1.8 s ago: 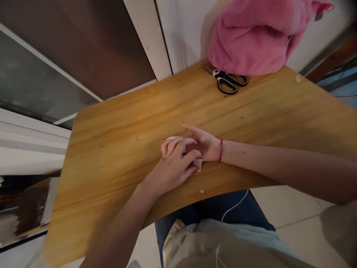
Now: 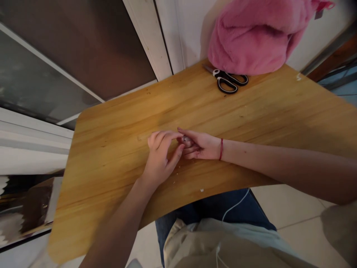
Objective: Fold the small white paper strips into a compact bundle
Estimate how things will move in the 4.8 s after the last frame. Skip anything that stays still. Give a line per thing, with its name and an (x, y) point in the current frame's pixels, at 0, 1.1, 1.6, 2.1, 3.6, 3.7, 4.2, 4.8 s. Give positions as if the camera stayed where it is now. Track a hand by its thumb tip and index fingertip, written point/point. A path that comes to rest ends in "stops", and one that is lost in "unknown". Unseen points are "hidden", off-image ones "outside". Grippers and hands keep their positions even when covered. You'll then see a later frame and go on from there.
bundle of small white paper strips: (187, 141) hidden (185, 143) (182, 144) (189, 145) (190, 146) (191, 147) (191, 149)
left hand: (180, 145)/(182, 138) (179, 148)/(187, 141) (190, 153)/(185, 134) (185, 152)/(185, 133) (196, 155)/(190, 136) (195, 154)/(190, 133) unknown
right hand: (177, 127)/(185, 139) (180, 129)/(189, 137) (184, 119)/(169, 139) (182, 121)/(168, 131) (181, 120)/(166, 136) (182, 120)/(167, 136) unknown

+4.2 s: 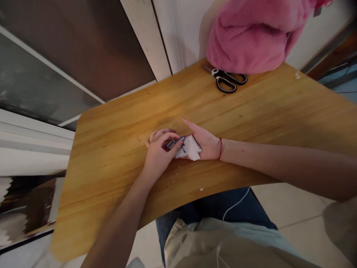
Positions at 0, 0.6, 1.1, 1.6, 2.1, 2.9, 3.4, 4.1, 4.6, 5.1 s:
bundle of small white paper strips: (190, 147) (191, 148) (186, 151) (186, 152) (186, 152) (189, 145) (189, 146) (180, 146) (184, 147) (192, 144)

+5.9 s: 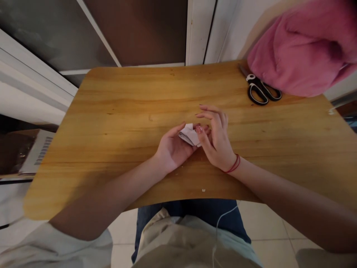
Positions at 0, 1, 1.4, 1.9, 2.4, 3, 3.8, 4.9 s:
bundle of small white paper strips: (190, 135) (189, 129) (187, 128) (185, 125) (192, 129) (183, 126) (193, 130) (181, 132)
small stack of white paper strips: hidden hidden (205, 119) (212, 113) (202, 125) (207, 121) (202, 134) (204, 122)
left hand: (186, 122)/(198, 123) (195, 127)/(197, 127) (194, 128)/(197, 124) (194, 124)/(190, 120) (201, 132)/(189, 131) (194, 125)/(190, 128) (201, 128)/(190, 130) (186, 136)/(185, 124)
right hand: (199, 128)/(195, 118) (190, 134)/(188, 130) (199, 120)/(198, 122) (205, 110)/(210, 117) (201, 121)/(198, 135) (202, 119)/(203, 128) (200, 128)/(198, 135) (206, 113)/(207, 127)

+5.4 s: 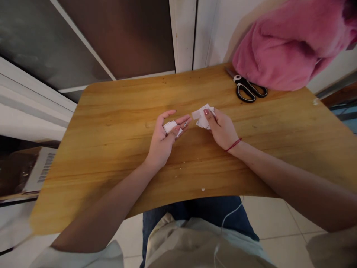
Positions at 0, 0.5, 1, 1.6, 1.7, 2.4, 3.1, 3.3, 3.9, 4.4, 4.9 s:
bundle of small white paper strips: (172, 128) (171, 130) (170, 130) (182, 141) (183, 142) (193, 154) (195, 158) stops
small stack of white paper strips: (204, 117) (196, 129) (196, 128) stops
left hand: (182, 125)/(176, 116) (188, 131)/(179, 123) (189, 129)/(178, 126) (203, 148)/(196, 143) (203, 148)/(196, 144) (213, 166)/(211, 161) (215, 175)/(212, 163) (213, 166)/(211, 162) (211, 161)/(212, 156) (213, 174)/(211, 163) (214, 172)/(213, 163)
right hand: (205, 109)/(208, 122) (193, 124)/(196, 132) (194, 123)/(200, 132) (196, 119)/(205, 129) (197, 119)/(205, 129) (195, 120)/(204, 130) stops

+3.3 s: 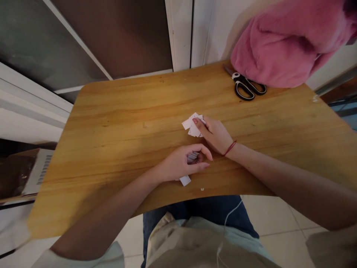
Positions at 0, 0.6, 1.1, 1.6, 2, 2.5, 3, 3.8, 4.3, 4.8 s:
bundle of small white paper strips: (192, 156) (192, 155) (192, 156) (193, 157) (191, 154) (176, 143) (163, 134) (161, 133) (185, 141) (181, 138)
small stack of white paper strips: (194, 125) (193, 124) (193, 125) (193, 125) (193, 125) (194, 125) (185, 151) (184, 146) hidden hidden
left hand: (212, 165)/(210, 161) (210, 161)/(211, 155) (212, 173)/(210, 162) (213, 171)/(212, 162) (213, 162)/(210, 158) (187, 127)/(195, 138) (165, 120)/(169, 123) (159, 128)/(156, 120) (184, 126)/(195, 122) (182, 130)/(186, 126)
right hand: (194, 119)/(202, 129) (193, 119)/(200, 130) (193, 119)/(202, 130) (193, 119)/(201, 130) (193, 119)/(202, 130) (191, 123)/(198, 132) (179, 145)/(187, 152) (181, 141)/(193, 150) (181, 136)/(185, 130) (181, 133)/(186, 121)

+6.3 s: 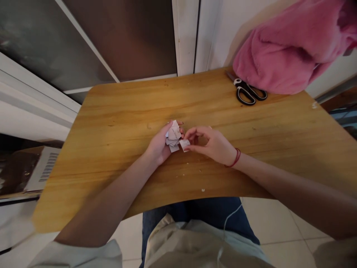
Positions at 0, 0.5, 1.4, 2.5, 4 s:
bundle of small white paper strips: (173, 136) (185, 142) (172, 130) (181, 141) (180, 144)
white paper piece with pen marks: (185, 144) (189, 133) hidden hidden hidden
left hand: (173, 121)/(181, 123) (186, 126)/(192, 129) (183, 128)/(184, 118) (194, 144)/(196, 125) (194, 144)/(190, 128)
right hand: (183, 148)/(185, 140) (189, 134)/(192, 129) (187, 130)/(183, 139) (193, 127)/(188, 133) (190, 133)/(183, 137)

